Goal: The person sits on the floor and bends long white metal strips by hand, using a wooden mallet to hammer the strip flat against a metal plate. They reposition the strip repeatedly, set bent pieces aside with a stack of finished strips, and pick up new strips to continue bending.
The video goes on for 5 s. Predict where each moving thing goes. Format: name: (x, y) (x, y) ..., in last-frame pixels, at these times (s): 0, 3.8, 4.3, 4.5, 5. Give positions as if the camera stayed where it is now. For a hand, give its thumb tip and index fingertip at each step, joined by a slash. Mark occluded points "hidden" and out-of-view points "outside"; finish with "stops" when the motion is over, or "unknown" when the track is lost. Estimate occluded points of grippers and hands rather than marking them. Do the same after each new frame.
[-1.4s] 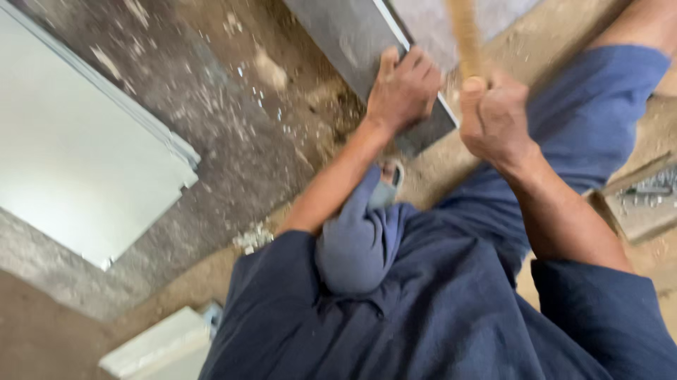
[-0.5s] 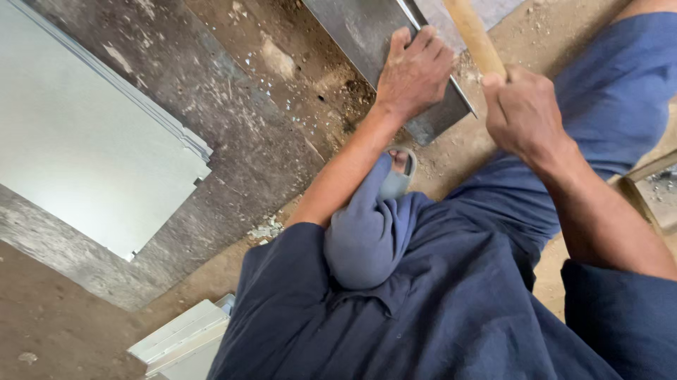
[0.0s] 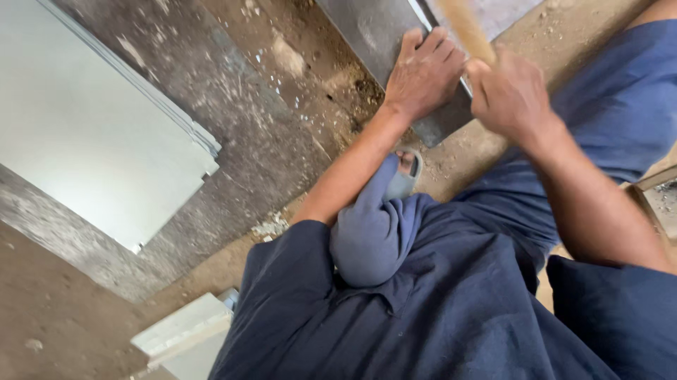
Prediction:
wooden mallet: (463, 26) (531, 128) (499, 131) (555, 155) outside
long white metal strip: (425, 23) hidden hidden hidden outside
right hand: (478, 66)/(486, 79) (521, 162)/(521, 176) (517, 177)/(520, 191) (515, 183)/(517, 191) (464, 58)/(467, 52)

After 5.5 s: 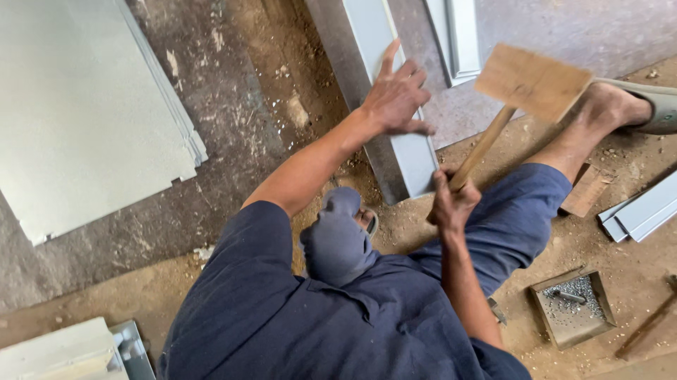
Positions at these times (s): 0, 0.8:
wooden mallet: (513, 106) (398, 45)
long white metal strip: (391, 90) (376, 118)
left hand: (431, 135)/(413, 107) (364, 90)/(335, 24)
right hand: (438, 170)/(441, 169) (397, 77)/(397, 102)

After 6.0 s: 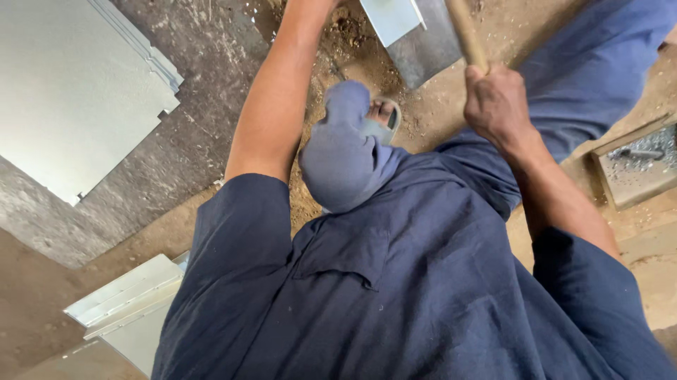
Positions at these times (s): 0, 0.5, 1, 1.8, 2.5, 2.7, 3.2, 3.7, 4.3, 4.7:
wooden mallet: (463, 32) (498, 48) outside outside stops
long white metal strip: hidden hidden hidden outside outside outside outside (634, 157) outside outside
thin metal wire rod: hidden hidden hidden hidden hidden hidden outside (208, 67) stops
right hand: (465, 75)/(475, 91) (478, 98)/(484, 106) (491, 68)/(487, 94) (367, 55)/(393, 25) (408, 99)/(428, 79) (407, 100)/(426, 83) (463, 104)/(474, 91) outside (500, 122)/(551, 96) (565, 153)/(575, 158)

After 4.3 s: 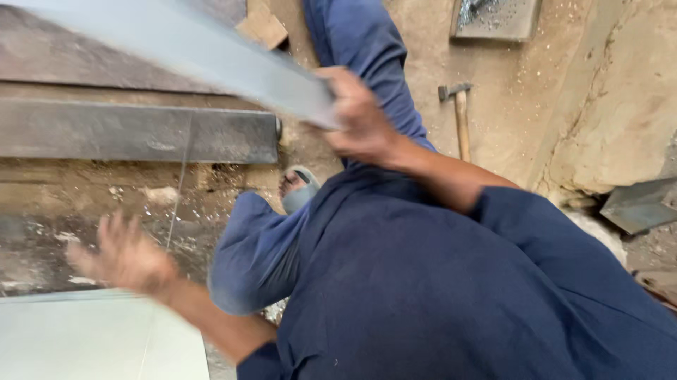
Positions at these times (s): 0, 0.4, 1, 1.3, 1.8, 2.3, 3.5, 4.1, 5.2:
long white metal strip: (180, 47) (79, 223) (224, 167) (210, 167) (217, 196) (214, 190) (214, 186) outside outside
thin metal wire rod: (175, 211) (175, 211) (175, 211) (175, 211) (175, 211) (175, 211) (175, 211) (175, 211) (199, 229)
small metal hammer with light wooden handle: (461, 118) (461, 118) (461, 104) (413, 71) (256, 147) (244, 145) (254, 131) (471, 115) (445, 104)
left hand: (107, 276)/(49, 256) (69, 217)/(77, 202) (244, 214)/(230, 207) (230, 202)/(218, 193) (227, 229)/(218, 222) (227, 226)/(219, 221) (229, 233)/(226, 227) (72, 194)/(35, 199) (188, 215)/(186, 208)
right hand: (303, 131)/(310, 83) (418, 59)/(432, 52) (468, 104)/(476, 110) (433, 85)/(436, 88) (299, 150)/(316, 142) (289, 153)/(307, 142) (297, 143)/(311, 137) (430, 112)/(452, 96) outside

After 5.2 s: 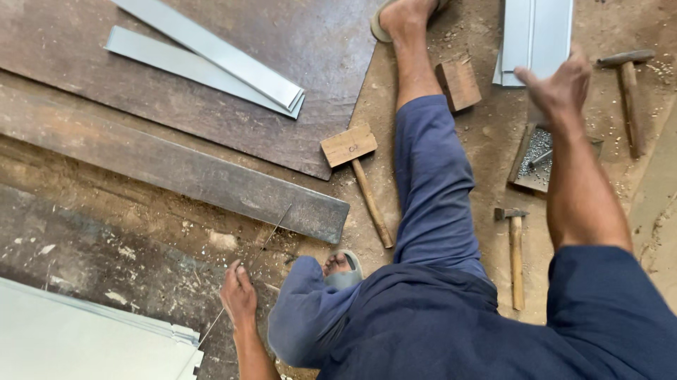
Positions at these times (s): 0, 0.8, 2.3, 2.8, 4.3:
long white metal strip: (550, 32) (504, 42) stops
thin metal wire rod: (238, 283) hidden (180, 173) (85, 167) (252, 215)
long white metal strip: (212, 47) (212, 47) (232, 78) (279, 202) (237, 197)
left hand: (239, 269)/(237, 262) (275, 204)/(261, 208) (257, 174)/(240, 166) (214, 184)/(198, 177) (242, 196)/(215, 204)
right hand: (520, 75)/(557, 53) (344, 230)/(347, 227) (284, 123)/(281, 107) (389, 226)/(371, 215) (347, 232)/(353, 242)

